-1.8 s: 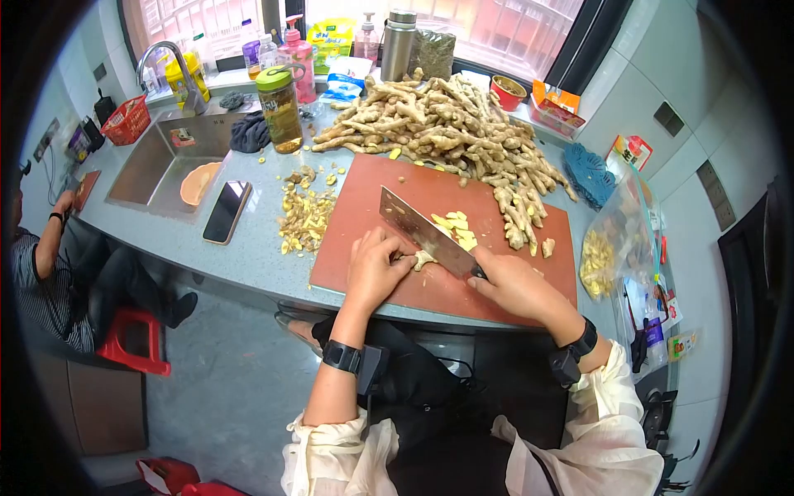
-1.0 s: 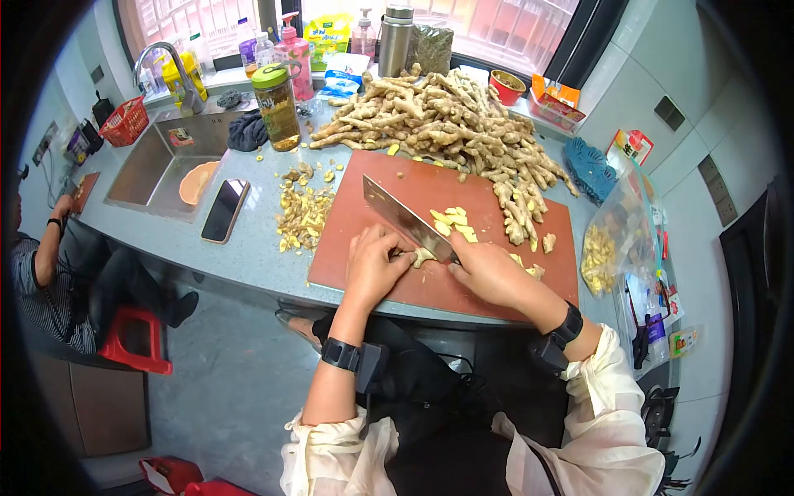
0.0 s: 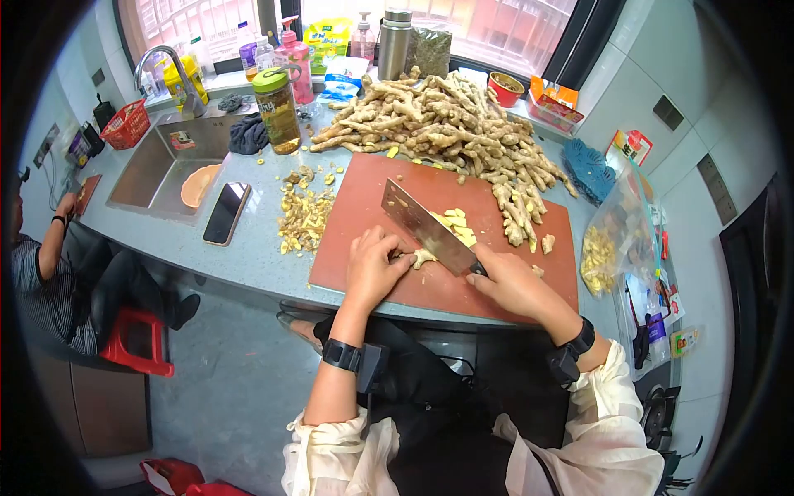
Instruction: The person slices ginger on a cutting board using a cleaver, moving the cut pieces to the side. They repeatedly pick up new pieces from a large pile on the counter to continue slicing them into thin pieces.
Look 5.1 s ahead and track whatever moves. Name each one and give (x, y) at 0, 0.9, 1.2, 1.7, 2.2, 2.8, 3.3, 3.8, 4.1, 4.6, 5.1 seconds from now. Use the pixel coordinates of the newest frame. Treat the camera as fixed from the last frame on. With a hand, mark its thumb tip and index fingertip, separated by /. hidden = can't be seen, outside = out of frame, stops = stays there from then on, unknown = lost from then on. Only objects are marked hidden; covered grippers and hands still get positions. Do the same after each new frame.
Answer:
steel cleaver with black handle: (433, 232) (405, 226) (423, 237) (410, 225) (404, 224) (441, 219) (429, 232) (420, 227) (420, 228) (405, 218) (422, 234)
right hand: (471, 280)/(480, 262) (445, 270)/(455, 254) (465, 282)/(473, 266) (447, 269)/(456, 253) (439, 267)/(449, 252) (472, 266)/(481, 248) (467, 279)/(477, 263) (454, 274)/(460, 252) (455, 275)/(460, 251) (441, 266)/(447, 246) (460, 279)/(467, 263)

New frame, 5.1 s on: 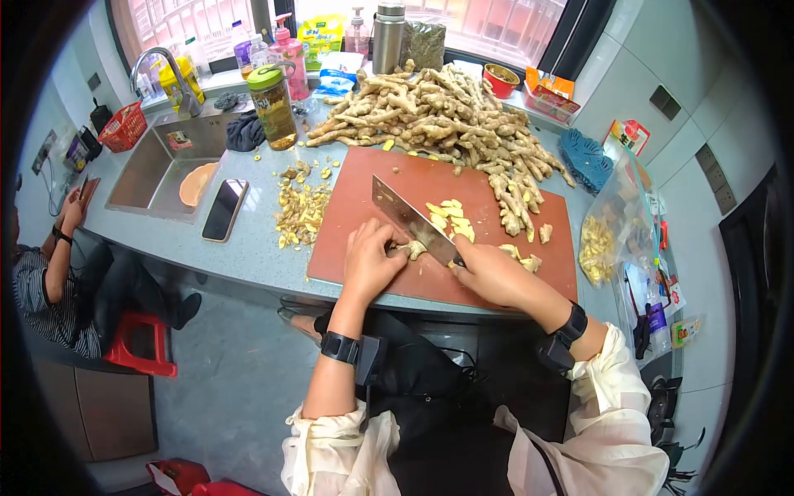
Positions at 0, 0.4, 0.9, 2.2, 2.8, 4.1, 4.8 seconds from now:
steel cleaver with black handle: (418, 224) (403, 212) (405, 215) (456, 205) (452, 215) (441, 221) (435, 218)
right hand: (457, 269)/(464, 253) (440, 253)/(445, 234) (444, 262)/(449, 243) (485, 249)/(481, 229) (484, 260)/(482, 247) (484, 274)/(476, 249) (481, 265)/(477, 246)

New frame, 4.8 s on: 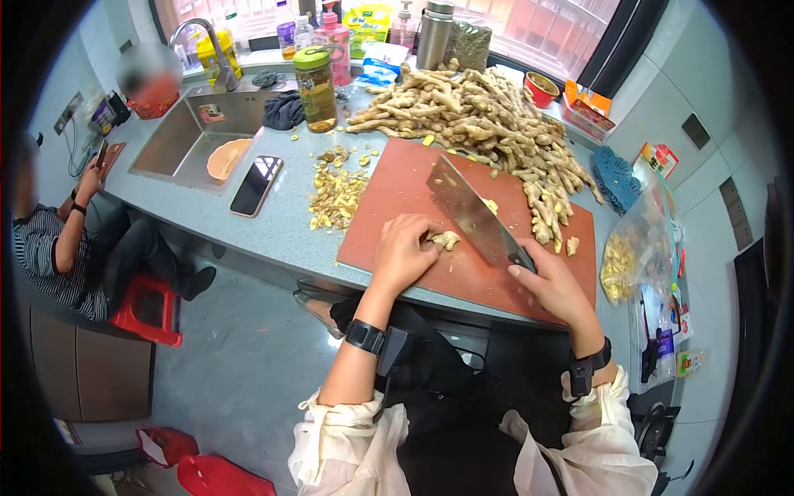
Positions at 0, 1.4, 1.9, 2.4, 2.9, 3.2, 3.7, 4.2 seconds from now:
steel cleaver with black handle: (474, 217) (449, 206) (460, 219) (455, 215) (454, 218) (449, 211) (457, 220) (457, 221)
right hand: (513, 269)/(511, 250) (482, 256)/(492, 240) (499, 269)/(507, 254) (490, 267)/(503, 253) (490, 269)/(502, 254) (484, 260)/(495, 245) (493, 269)/(503, 253) (491, 267)/(500, 251)

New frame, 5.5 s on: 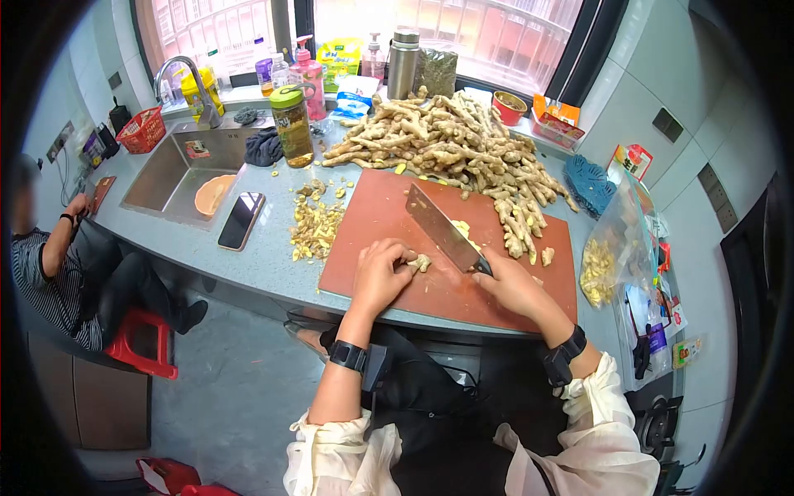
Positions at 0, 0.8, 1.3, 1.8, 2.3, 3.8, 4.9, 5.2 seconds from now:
steel cleaver with black handle: (444, 232) (431, 241) (415, 235) (431, 246) (413, 238) (433, 246) (402, 226) (412, 233)
right hand: (473, 278)/(482, 265) (471, 286)/(481, 270) (454, 279)/(464, 264) (470, 292)/(480, 277) (452, 280)/(462, 266) (471, 292)/(481, 276) (440, 271)/(451, 254) (450, 278)/(461, 262)

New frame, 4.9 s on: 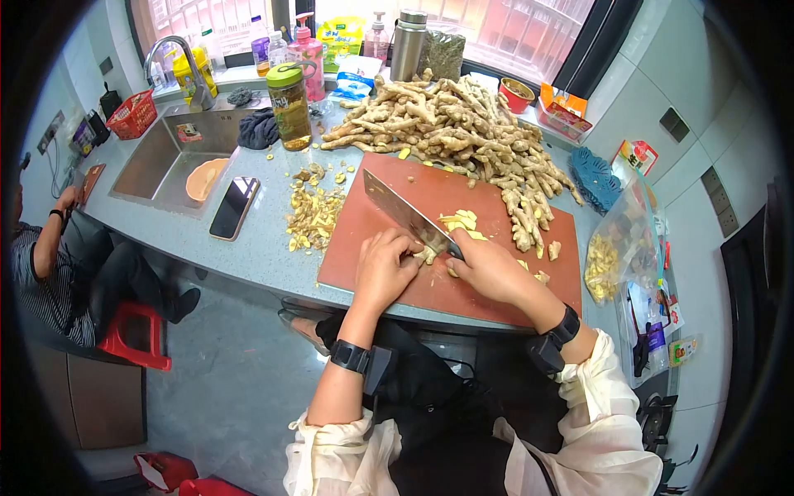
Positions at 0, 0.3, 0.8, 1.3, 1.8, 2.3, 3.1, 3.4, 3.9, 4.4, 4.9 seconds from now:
steel cleaver with black handle: (409, 216) (420, 224) (413, 213) (442, 220) (465, 209) (436, 229) (417, 220) (437, 235) (431, 234) (412, 215) (413, 215)
right hand: (449, 265)/(460, 247) (460, 273)/(471, 256) (450, 258)/(455, 239) (480, 272)/(481, 257) (494, 263)/(494, 251) (474, 283)/(481, 266) (456, 269)/(463, 249) (478, 285)/(488, 268) (473, 285)/(482, 267) (449, 265)/(458, 247) (450, 265)/(460, 247)

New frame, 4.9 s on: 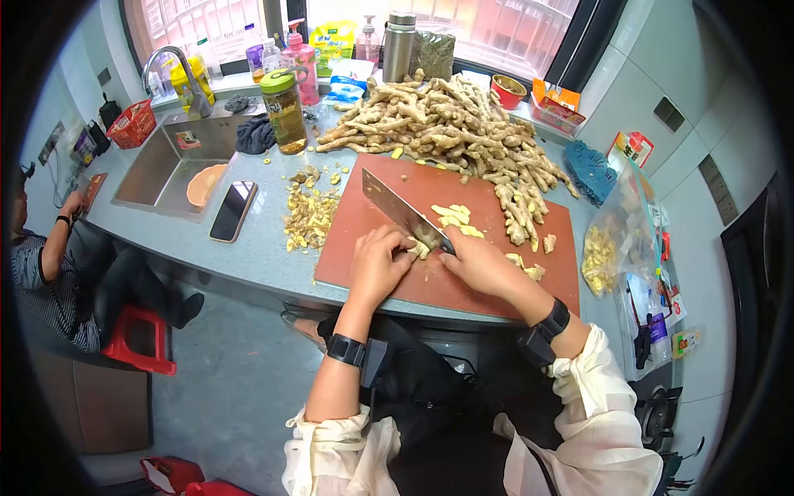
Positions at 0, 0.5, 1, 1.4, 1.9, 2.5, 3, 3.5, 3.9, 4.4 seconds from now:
steel cleaver with black handle: (404, 212) (425, 222) (426, 225) (422, 227) (412, 222) (404, 211) (421, 227) (425, 229) (432, 224) (420, 228)
right hand: (443, 260)/(452, 242) (466, 272)/(476, 258) (468, 274)/(476, 256) (465, 275)/(475, 258) (454, 269)/(464, 253) (442, 258)/(452, 242) (460, 278)/(468, 259) (463, 276)/(475, 260) (474, 274)/(481, 257) (463, 274)/(472, 257)

